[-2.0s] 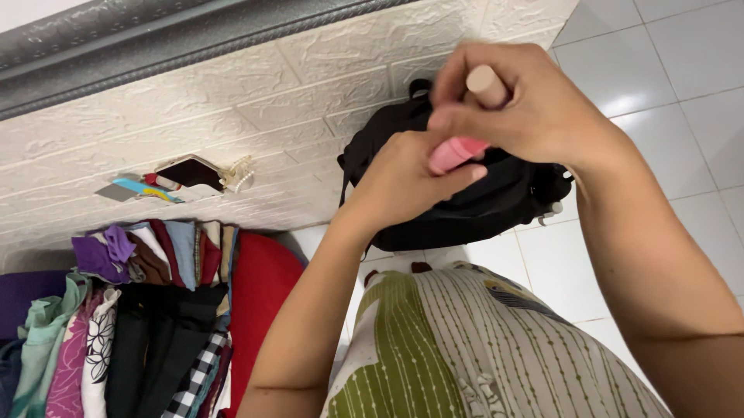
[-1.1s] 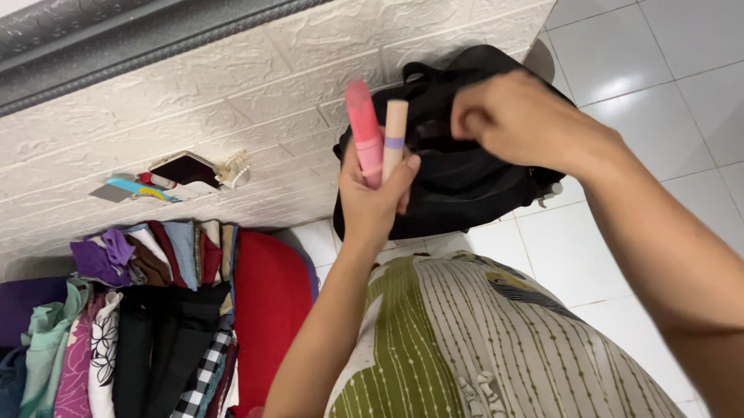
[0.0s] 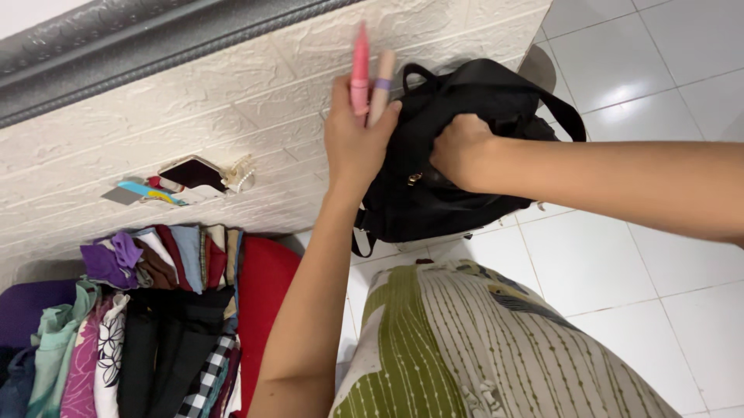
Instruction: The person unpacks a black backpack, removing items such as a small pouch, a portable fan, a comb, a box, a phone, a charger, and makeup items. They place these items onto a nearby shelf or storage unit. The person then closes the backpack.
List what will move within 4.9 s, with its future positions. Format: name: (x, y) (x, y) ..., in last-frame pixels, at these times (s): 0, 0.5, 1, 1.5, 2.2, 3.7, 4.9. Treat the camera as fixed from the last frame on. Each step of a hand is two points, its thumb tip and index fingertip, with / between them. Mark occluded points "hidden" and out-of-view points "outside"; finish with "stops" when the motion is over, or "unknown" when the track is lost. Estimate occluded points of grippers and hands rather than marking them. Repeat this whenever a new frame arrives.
black backpack: (453, 157) (436, 146) (436, 146) (436, 146) hidden hidden hidden
pink cosmetic tube: (360, 74) (467, 147) (637, 227) outside outside outside hidden
beige makeup tube with purple band: (380, 88) (494, 176) (656, 255) outside outside outside hidden
brown lipstick tube: hidden (526, 203) (678, 267) outside outside outside hidden
left hand: (398, 100)/(365, 79) (509, 185)/(498, 160) (681, 282)/(675, 242) outside outside outside unknown
right hand: (469, 172)/(463, 165) (550, 186)/(544, 166) (695, 244)/(686, 232) outside outside outside unknown

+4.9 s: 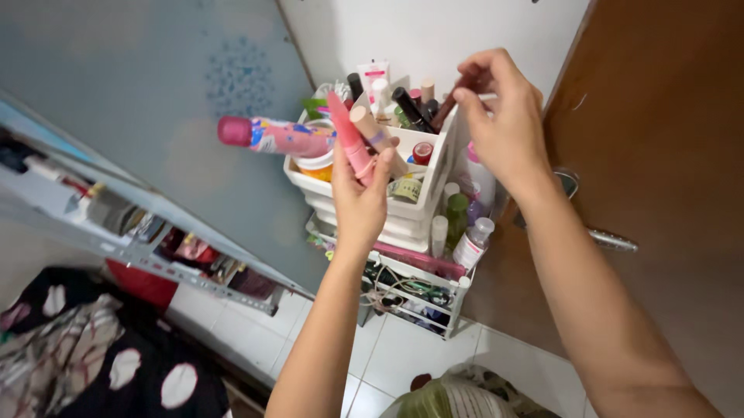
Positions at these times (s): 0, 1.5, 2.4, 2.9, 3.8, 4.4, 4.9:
pink cosmetic tube: (351, 140) (381, 95) (423, 75) (445, 45) (419, 58) (458, 67) hidden
beige makeup tube with purple band: (379, 140) hidden hidden (429, 111) (429, 111) (429, 111) hidden
left hand: (387, 148)/(360, 116) (412, 111)/(403, 83) (432, 148)/(404, 88) (440, 118)/(414, 95) (433, 124)/(405, 81) (699, 296)/(724, 248) outside
right hand: (461, 91)/(467, 70) (424, 103)/(429, 90) (416, 66)/(446, 29) (445, 28)/(466, 18) (410, 69)/(423, 51) (687, 279)/(696, 260) outside

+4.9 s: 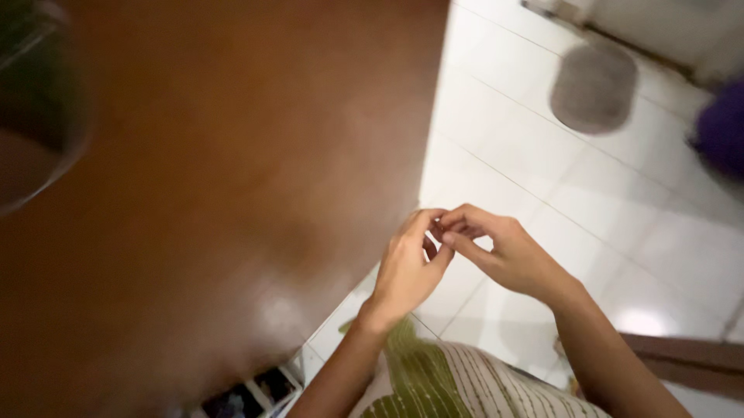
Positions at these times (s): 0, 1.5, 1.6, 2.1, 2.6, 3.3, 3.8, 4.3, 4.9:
left hand: (452, 240)/(448, 216) outside outside outside outside outside outside outside outside
right hand: (447, 238)/(438, 227) outside outside outside outside outside outside outside outside

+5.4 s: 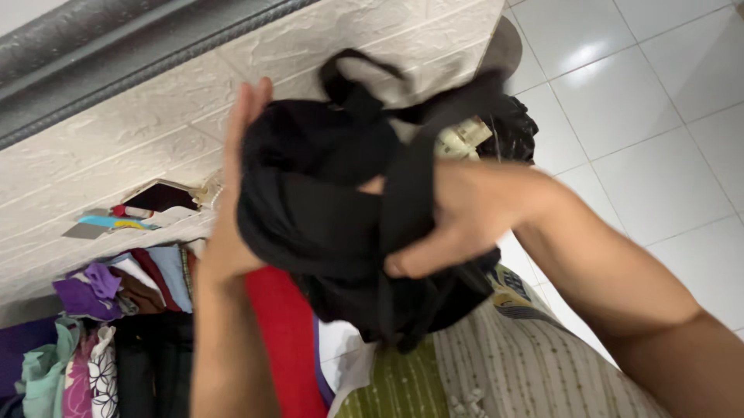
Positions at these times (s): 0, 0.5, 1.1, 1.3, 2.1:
black backpack: (360, 221) (350, 145) (411, 163) (411, 167) (403, 175)
left hand: (318, 216)/(247, 99) (263, 136)/(259, 119) (331, 136)/(326, 151) (339, 137)/(334, 139) (391, 179)/(370, 135)
right hand: (412, 270)/(370, 236) (413, 94)/outside (449, 71)/(467, 39) (423, 122)/(447, 77) (399, 156)/(399, 108)

